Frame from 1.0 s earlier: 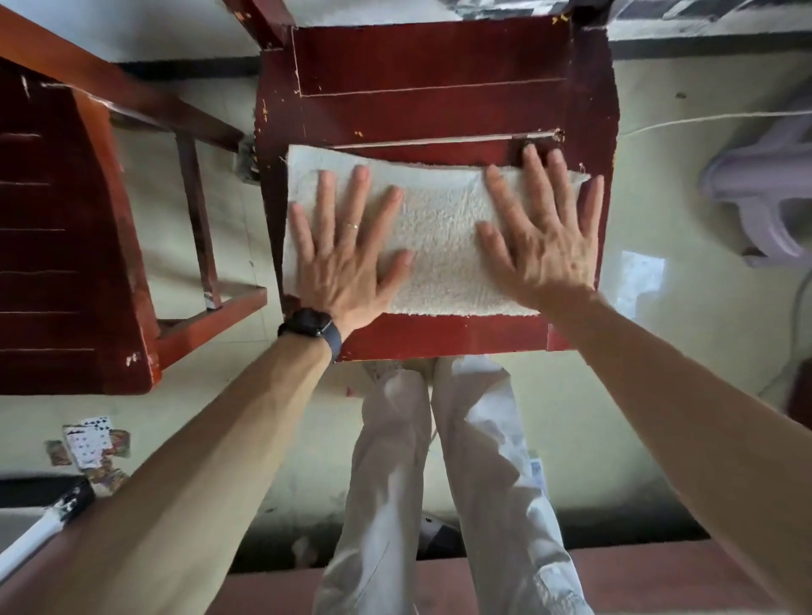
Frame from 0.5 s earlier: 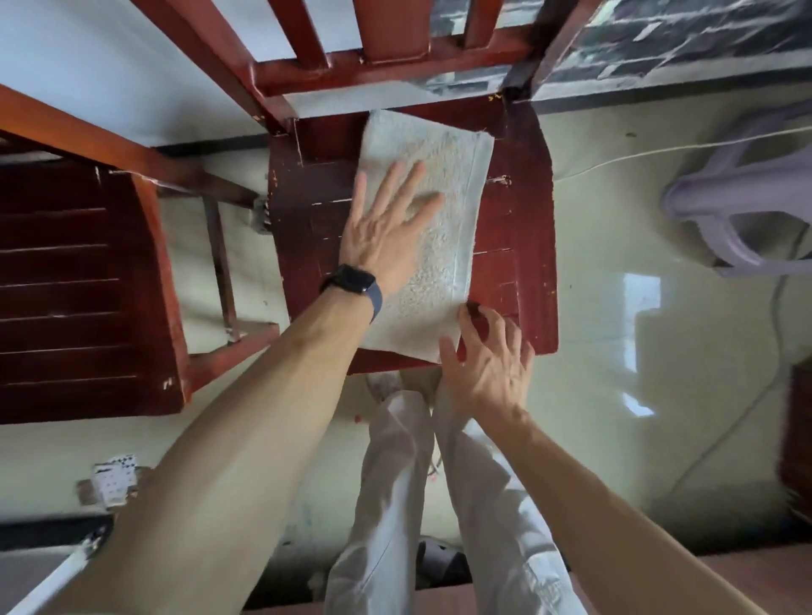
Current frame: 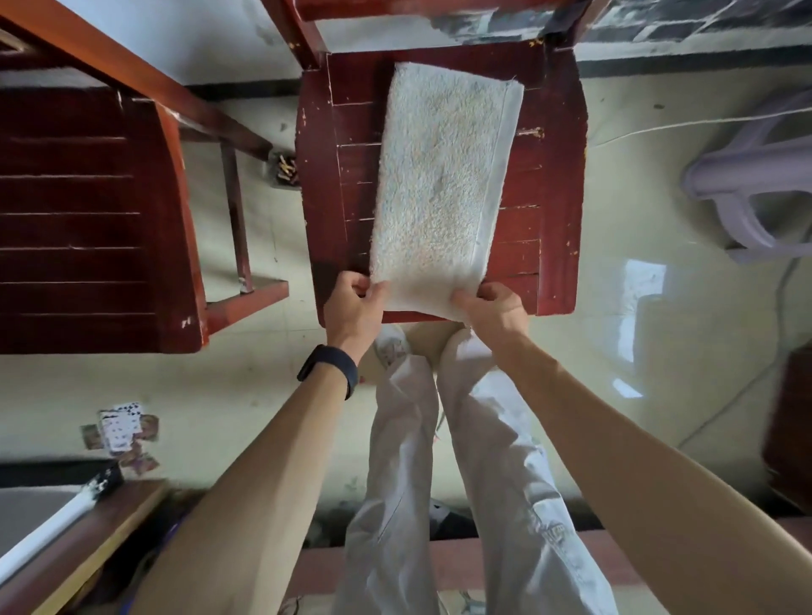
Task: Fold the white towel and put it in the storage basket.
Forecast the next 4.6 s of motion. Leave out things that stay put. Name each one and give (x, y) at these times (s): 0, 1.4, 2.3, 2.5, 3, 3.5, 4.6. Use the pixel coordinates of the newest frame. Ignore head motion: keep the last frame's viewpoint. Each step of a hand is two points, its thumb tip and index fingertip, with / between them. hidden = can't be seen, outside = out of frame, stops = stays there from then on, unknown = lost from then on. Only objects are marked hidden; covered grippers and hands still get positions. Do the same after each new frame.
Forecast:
white towel: (443, 190) (442, 231) (437, 227) (439, 227) (438, 230) (509, 200) hidden
left hand: (385, 281)/(372, 284) (389, 177)/(384, 209) (429, 230)/(428, 184) (427, 225)/(415, 178) (398, 225)/(374, 215) (441, 207)/(430, 180) unknown
right hand: (459, 289)/(467, 295) (500, 189)/(501, 227) (447, 226)/(456, 187) (452, 224)/(472, 182) (478, 224)/(491, 227) (597, 211)/(599, 202) unknown

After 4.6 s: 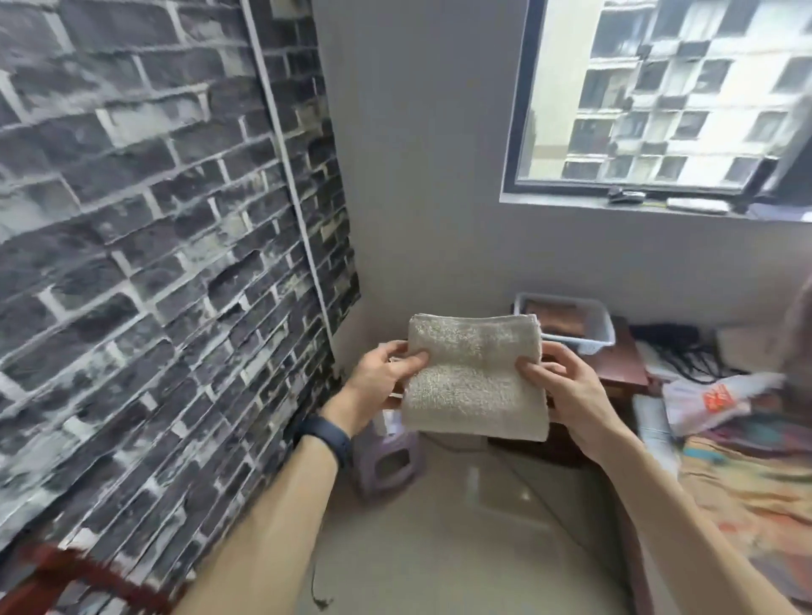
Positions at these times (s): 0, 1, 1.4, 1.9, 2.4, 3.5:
white towel: (475, 377) (567, 323) (562, 315) (553, 309) (553, 304) (554, 302)
left hand: (431, 356)/(426, 354) (544, 307)/(542, 316) (542, 303)/(541, 306) (536, 298)/(528, 303) (535, 296)/(526, 292) (544, 296)/(544, 291)
right hand: (520, 364)/(520, 352) (595, 314)/(594, 317) (586, 311)/(585, 313) (573, 304)/(572, 306) (578, 300)/(579, 304) (562, 293)/(560, 291)

